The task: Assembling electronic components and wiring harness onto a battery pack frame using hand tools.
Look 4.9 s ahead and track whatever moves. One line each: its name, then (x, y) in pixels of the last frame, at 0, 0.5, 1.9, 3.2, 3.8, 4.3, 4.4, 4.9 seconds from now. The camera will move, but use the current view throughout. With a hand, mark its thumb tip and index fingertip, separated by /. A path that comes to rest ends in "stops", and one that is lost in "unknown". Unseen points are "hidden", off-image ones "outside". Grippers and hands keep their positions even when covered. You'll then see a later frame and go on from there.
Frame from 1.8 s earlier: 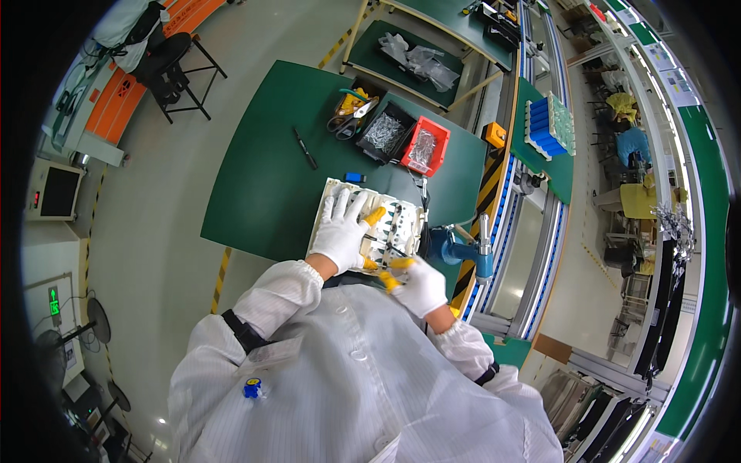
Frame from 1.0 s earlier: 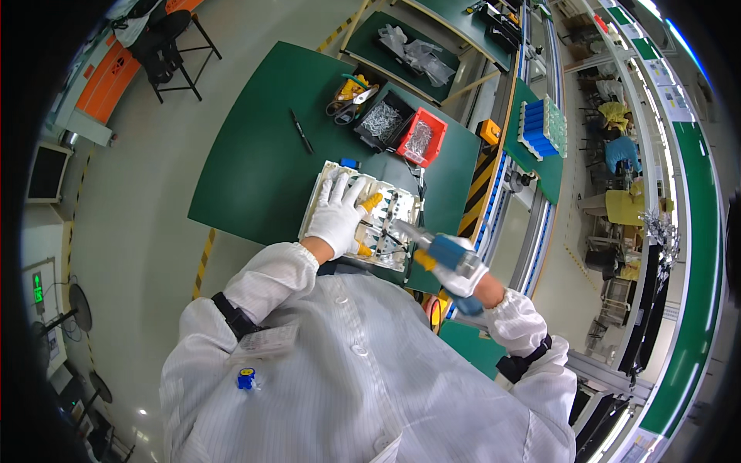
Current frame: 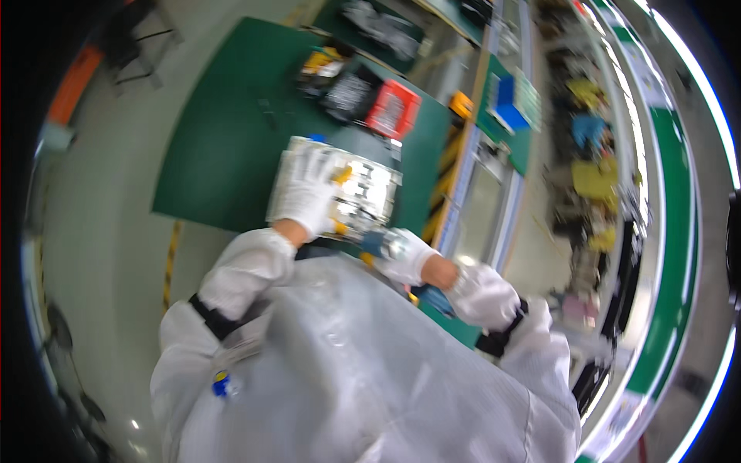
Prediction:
blue cordless rivet gun: (388, 250) (367, 242) (403, 148) (437, 228) stops
black wiring harness: (393, 198) (393, 198) (393, 198) (398, 221) (391, 208) (393, 207) (395, 208) (401, 203)
left hand: (329, 223)/(333, 186) (324, 219)/(331, 167) (327, 242)/(329, 229) (348, 214)/(343, 210) (342, 202)/(336, 191) (336, 206)/(330, 198) (341, 205)/(339, 198) (343, 211)/(344, 197)
right hand: (375, 262)/(381, 260) (367, 260)/(373, 257) (388, 127)/(393, 125) (380, 213)/(386, 201) (365, 215)/(365, 207) (363, 216)/(363, 206) (364, 217)/(364, 205) (363, 210)/(356, 206)

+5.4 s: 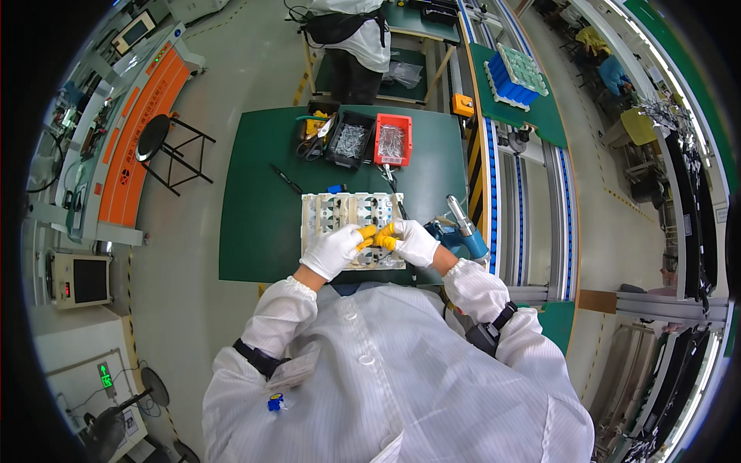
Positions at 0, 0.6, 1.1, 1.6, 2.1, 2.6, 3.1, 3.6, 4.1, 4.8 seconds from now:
left hand: (363, 246)/(364, 232) (357, 242)/(365, 234) (349, 241)/(354, 233) (286, 328)/(286, 328) (287, 347)/(287, 350) (310, 246)/(309, 233) (357, 234)/(358, 226) (358, 234)/(362, 235) (355, 235)/(357, 227) (376, 275)/(366, 265)
right hand: (382, 242)/(375, 239) (379, 244)/(375, 241) (382, 240)/(376, 231) (381, 231)/(378, 223) (390, 232)/(384, 226) (384, 237)/(383, 235) (380, 238)/(377, 232) (382, 243)/(377, 233) (385, 241)/(379, 233) (388, 242)/(383, 235)

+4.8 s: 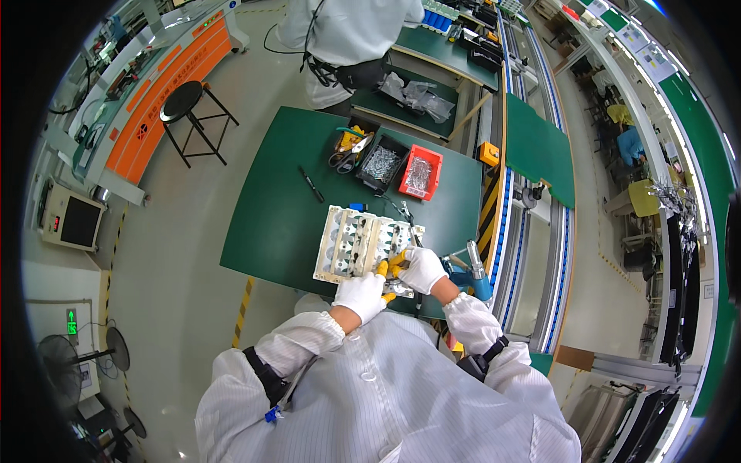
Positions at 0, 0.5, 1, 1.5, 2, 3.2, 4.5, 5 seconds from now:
blue cordless rivet gun: (471, 275) (471, 275) (471, 275) (471, 275) (471, 275) (471, 275) (443, 259) (429, 265)
black wiring harness: (411, 255) (411, 256) (406, 275) stops
left hand: (383, 299)/(375, 287) (385, 303)/(376, 289) (373, 293)/(370, 280) (379, 288)/(377, 289) (379, 289)/(377, 289) (374, 294)/(370, 285) (369, 289)/(372, 282) (376, 282)/(376, 281)
right hand: (400, 270)/(397, 263) (399, 273)/(400, 265) (376, 193)/(380, 192) (377, 169)/(380, 167) (381, 159)/(391, 157) (383, 256)/(388, 252) (423, 268)/(423, 261) (414, 277)/(419, 272)

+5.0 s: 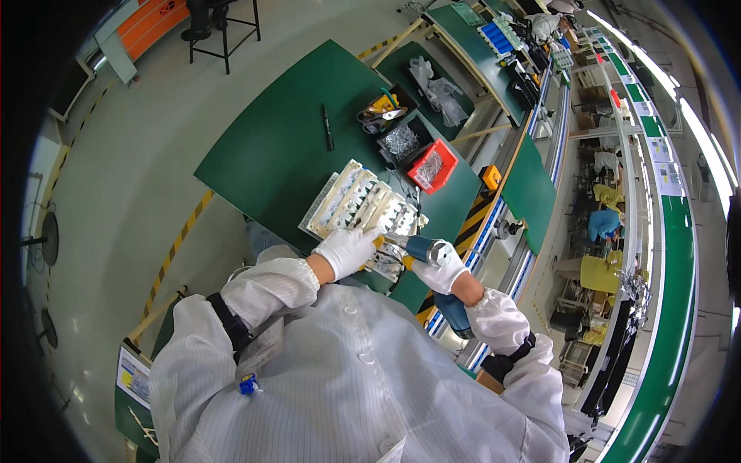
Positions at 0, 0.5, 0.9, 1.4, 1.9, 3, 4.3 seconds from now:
blue cordless rivet gun: (431, 257) (461, 220) (446, 196) (450, 201) (456, 263) (453, 271) (453, 271)
black wiring harness: (398, 259) (405, 255) (401, 258) (401, 258) (401, 258) (414, 235) (416, 238)
left hand: (361, 253)/(360, 252) (360, 257)/(367, 243) (346, 246)/(342, 241) (347, 238)/(348, 233) (342, 228)/(343, 224) (378, 223)/(373, 219) (370, 232)/(370, 228)
right hand: (409, 263)/(413, 260) (453, 205)/(447, 205) (444, 180)/(443, 183) (445, 187)/(448, 191) (457, 249)/(455, 238) (383, 240)/(377, 233) (378, 250)/(375, 243)

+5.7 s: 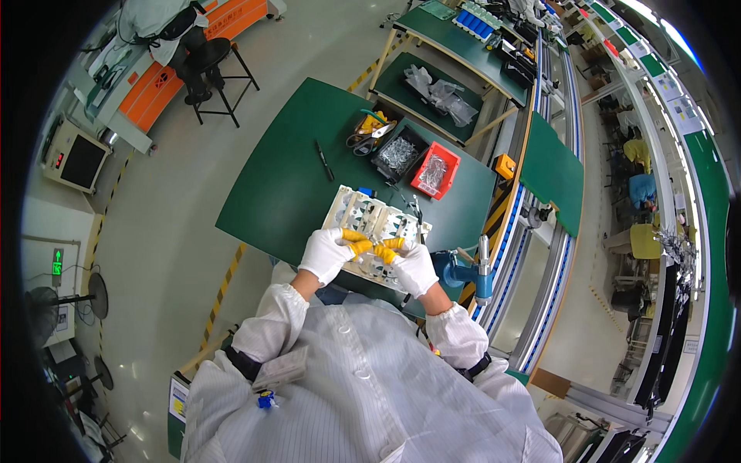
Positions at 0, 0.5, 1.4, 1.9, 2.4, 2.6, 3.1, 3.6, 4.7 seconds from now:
black wiring harness: (411, 242) (409, 243) (409, 243) (393, 248) (406, 242) (406, 241) (408, 244) (414, 239) (403, 243)
left hand: (363, 249)/(360, 240) (365, 263)/(364, 255) (354, 251)/(356, 247) (352, 250)/(353, 245) (360, 253)/(360, 247) (362, 256)/(368, 250) (359, 248)/(372, 247) (349, 236)/(357, 230) (334, 244)/(342, 240)
right hand: (380, 254)/(376, 248) (388, 253)/(382, 241) (378, 254)/(376, 248) (398, 238)/(389, 230) (384, 251)/(374, 237) (384, 257)/(375, 241) (387, 259)/(376, 252) (390, 246)/(383, 237) (365, 251)/(362, 247)

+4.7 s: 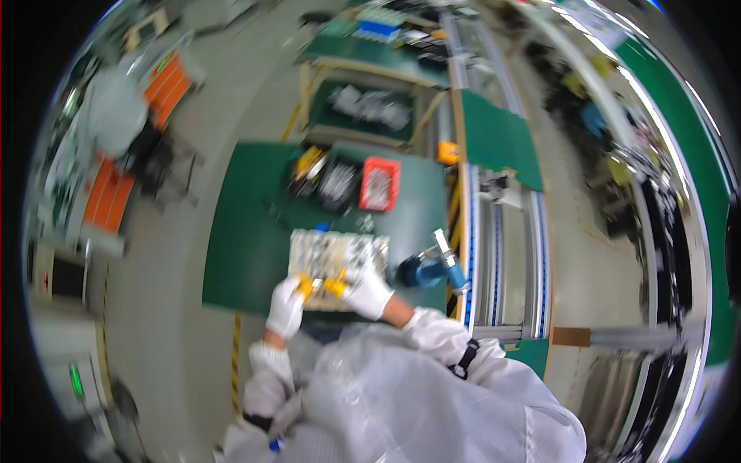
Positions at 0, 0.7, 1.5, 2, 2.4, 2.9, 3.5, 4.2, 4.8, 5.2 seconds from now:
black wiring harness: (365, 266) (379, 266) (379, 263) (380, 263) (380, 263) (382, 275) (373, 285) (363, 285) (382, 268) (383, 270)
left hand: (302, 290)/(309, 283) (336, 329)/(324, 322) (332, 328)/(323, 321) (328, 329)/(321, 320) (328, 329)/(321, 320) (313, 323)/(301, 318) (345, 195)/(344, 197) (272, 266)/(276, 253) (289, 302)/(287, 293) (303, 301)/(301, 296)
right hand: (332, 286)/(330, 283) (336, 298)/(341, 295) (338, 303)/(341, 297) (330, 292)/(337, 290) (330, 296)/(335, 291) (324, 299)/(327, 297) (326, 306)/(325, 304) (319, 305)/(322, 300) (320, 296)/(325, 293) (325, 297)/(326, 291)

